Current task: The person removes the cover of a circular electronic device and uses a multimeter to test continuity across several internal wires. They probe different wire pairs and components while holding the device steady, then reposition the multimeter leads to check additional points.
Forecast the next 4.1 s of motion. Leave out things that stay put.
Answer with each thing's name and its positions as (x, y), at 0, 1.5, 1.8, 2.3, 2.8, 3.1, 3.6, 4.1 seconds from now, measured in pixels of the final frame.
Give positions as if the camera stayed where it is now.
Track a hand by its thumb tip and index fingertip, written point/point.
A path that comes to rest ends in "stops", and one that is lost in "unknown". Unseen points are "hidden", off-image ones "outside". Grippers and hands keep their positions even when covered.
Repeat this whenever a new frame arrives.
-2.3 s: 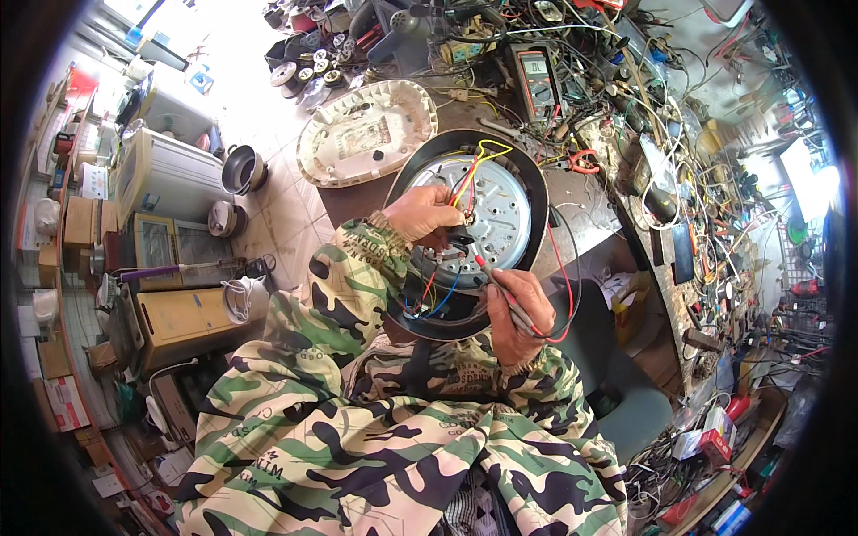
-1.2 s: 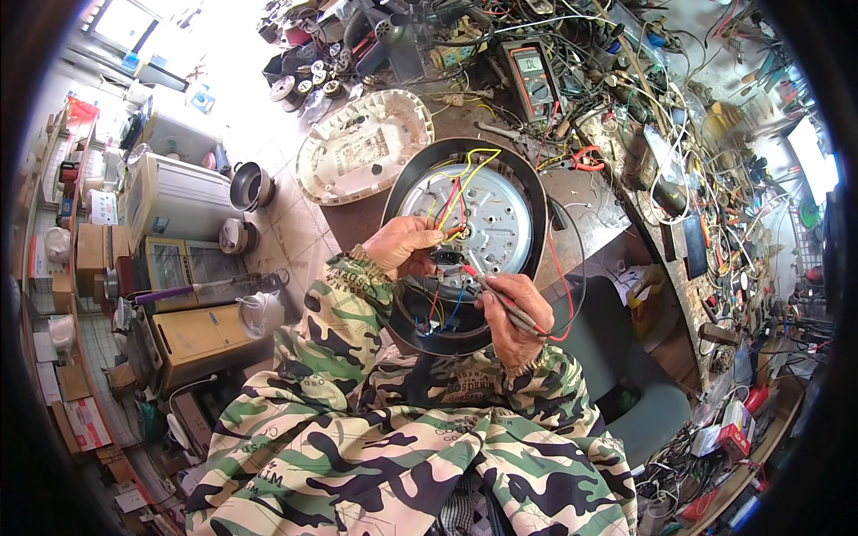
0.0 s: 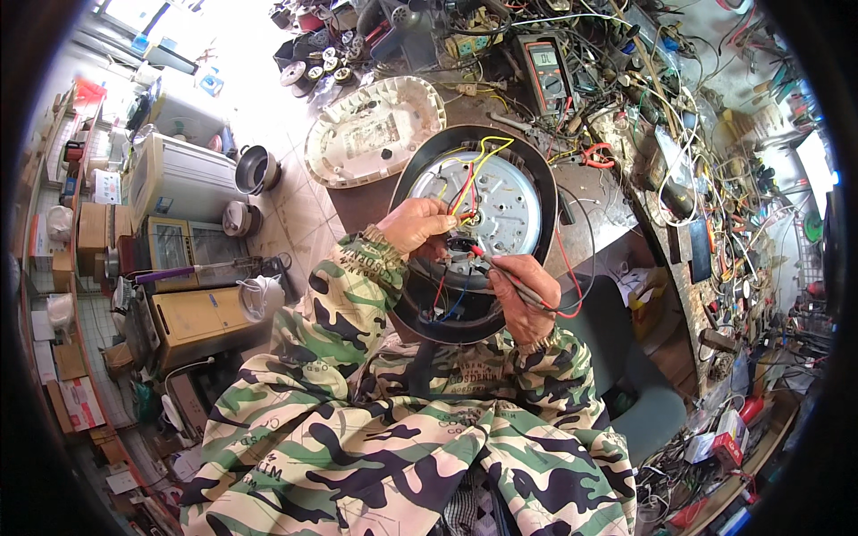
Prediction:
pair of multimeter test probes: (512, 280) (518, 295) (512, 307) (517, 338) (523, 333) stops
black connector with colored wires: (459, 243) (439, 228) (439, 236) (453, 225) (463, 228) stops
left hand: (455, 217)/(455, 223) (444, 198)/(450, 206) (446, 205)/(451, 211) (449, 209)/(454, 216) (365, 259)/(357, 248) (392, 286)/(392, 272) stops
right hand: (493, 276)/(496, 260) (506, 287)/(506, 282) (503, 300)/(501, 295) (513, 324)/(507, 330) (517, 317)/(512, 326) stops

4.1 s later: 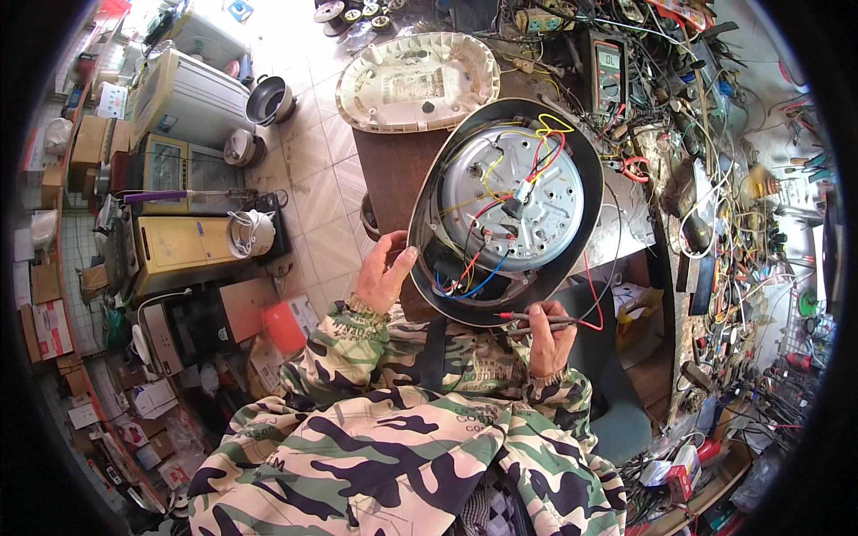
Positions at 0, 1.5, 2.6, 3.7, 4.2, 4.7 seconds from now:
black connector with colored wires: (513, 206) (513, 206) (513, 206) (513, 206) (513, 206) (503, 184)
left hand: (413, 250)/(410, 236) (420, 252)/(416, 238) (468, 269)/(459, 237) (473, 258)/(464, 229) (511, 229)/(511, 174) (501, 188)/(502, 171)

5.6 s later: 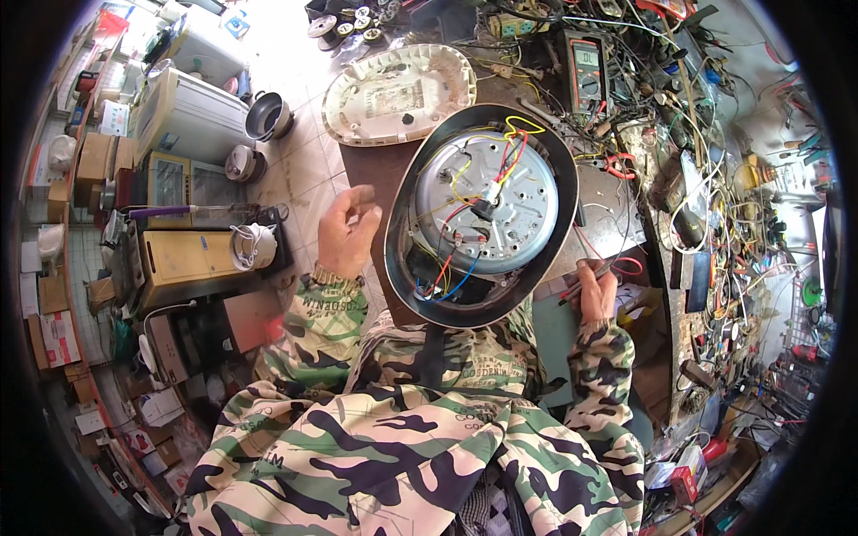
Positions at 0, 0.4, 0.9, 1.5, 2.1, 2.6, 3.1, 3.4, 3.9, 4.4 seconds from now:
pair of multimeter test probes: (585, 281) (585, 231) (586, 219) stops
left hand: (380, 215)/(373, 194) (389, 260)/(387, 249) (389, 259)/(388, 249) (420, 289)/(407, 275) (462, 314)/(454, 296) (459, 315)/(453, 302) (487, 316)/(475, 304) (491, 319)/(473, 306) (494, 324)/(479, 314) (525, 313)/(520, 291)
right hand: (583, 262)/(577, 267) (589, 227)/(588, 225) (557, 276)/(548, 270) (552, 266)/(559, 242) (568, 235)/(566, 219) (566, 248)/(557, 231) (577, 244)/(561, 237) (579, 243)/(562, 236) (580, 246)/(563, 236) (568, 256)/(559, 239)

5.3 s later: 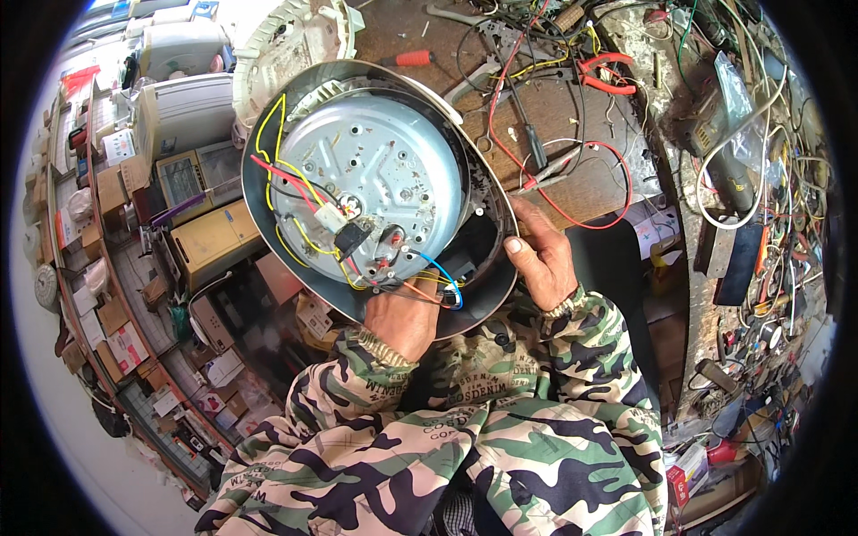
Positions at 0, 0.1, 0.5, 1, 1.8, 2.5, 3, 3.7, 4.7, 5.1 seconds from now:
oval rice cooker body: (381, 198) (378, 206) (380, 207) (387, 204) (388, 195) (388, 197) (390, 195) (403, 188) (425, 166) (418, 173)
left hand: (433, 304)/(429, 280) (434, 307)/(430, 282) (435, 297)/(430, 284) (438, 285)/(429, 272) (432, 283)/(430, 268) (371, 288)/(342, 251) (380, 282)/(368, 250) (372, 290)/(364, 239) (391, 245)/(427, 224) (383, 275)/(422, 233)
right hand: (506, 246)/(509, 205) (506, 248)/(508, 207) (504, 239)/(508, 202) (504, 224)/(509, 192) (511, 211)/(510, 186) (520, 218)/(514, 190) (510, 226)/(508, 200) (530, 219)/(534, 189) (552, 197)/(526, 172) (544, 219)/(524, 182)

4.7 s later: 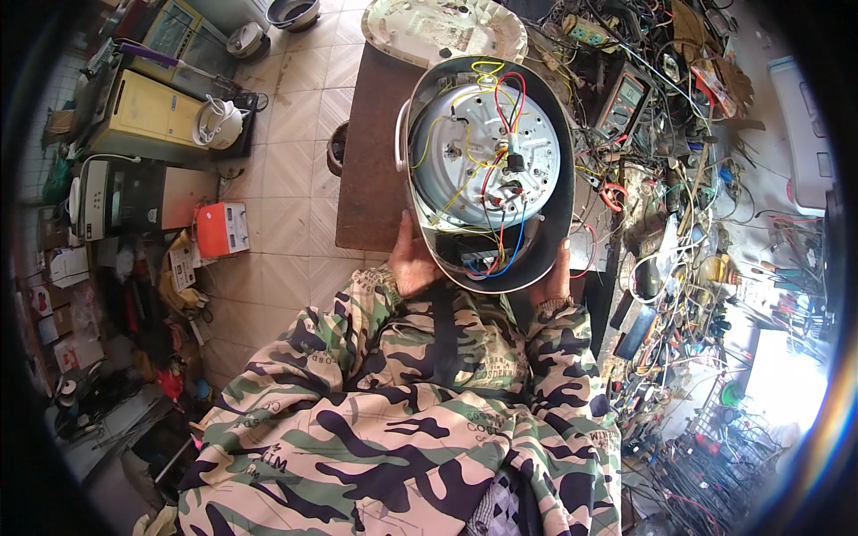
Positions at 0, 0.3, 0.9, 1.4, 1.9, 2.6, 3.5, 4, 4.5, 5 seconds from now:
oval rice cooker body: (489, 174) (483, 175) (470, 177) (475, 175) (467, 177) (460, 170) (453, 173) (461, 175) (463, 175) (456, 179)
left hand: (409, 215)/(452, 217) (400, 235)/(436, 223) (411, 253)/(393, 224) (402, 247)/(401, 229) (381, 245)/(405, 236) (390, 227)/(413, 223) (379, 232)/(397, 219) (340, 222)/(327, 207) (400, 226)/(374, 190) (389, 231)/(368, 198)
right hand: (567, 239)/(541, 221) (558, 250)/(533, 227) (549, 257)/(526, 227) (555, 259)/(531, 232) (553, 256)/(528, 227) (551, 239)/(522, 219) (539, 254)/(521, 223) (540, 260)/(522, 223) (545, 265)/(525, 237) (537, 257)/(519, 255)

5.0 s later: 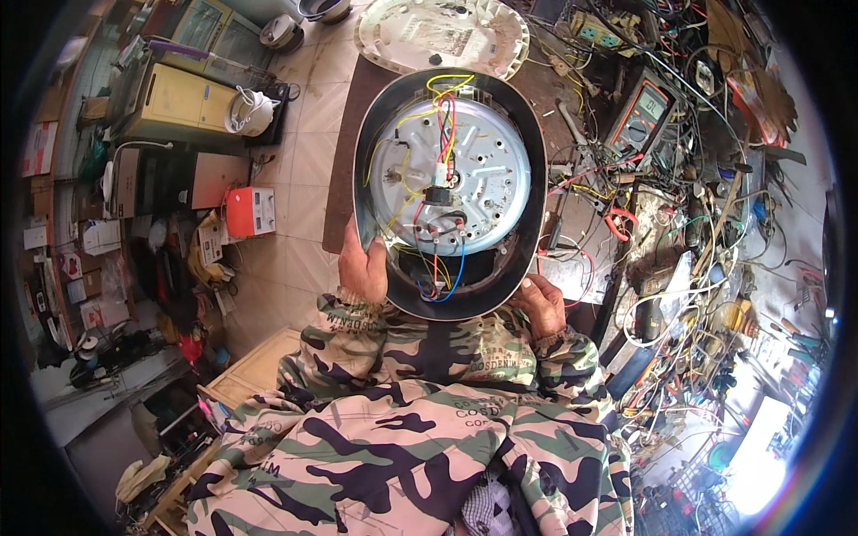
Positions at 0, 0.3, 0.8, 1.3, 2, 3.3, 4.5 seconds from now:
oval rice cooker body: (450, 194) (449, 193) (438, 193) (424, 189) (404, 179) (459, 189) (462, 191)
orange-handled screwdriver: hidden hidden hidden hidden (650, 363) (563, 335) (541, 311)
left hand: (376, 239)/(361, 207) (371, 241)/(357, 211) (366, 237)/(358, 209) (353, 238)/(339, 216) (342, 225)/(333, 200) (395, 238)/(371, 204) (393, 240)/(363, 207)
right hand: (527, 280)/(513, 274) (525, 279)/(516, 276) (542, 274)/(535, 272) (543, 267)/(536, 267) (643, 364)/(648, 366) (571, 349)/(603, 340) (533, 311)/(556, 307)

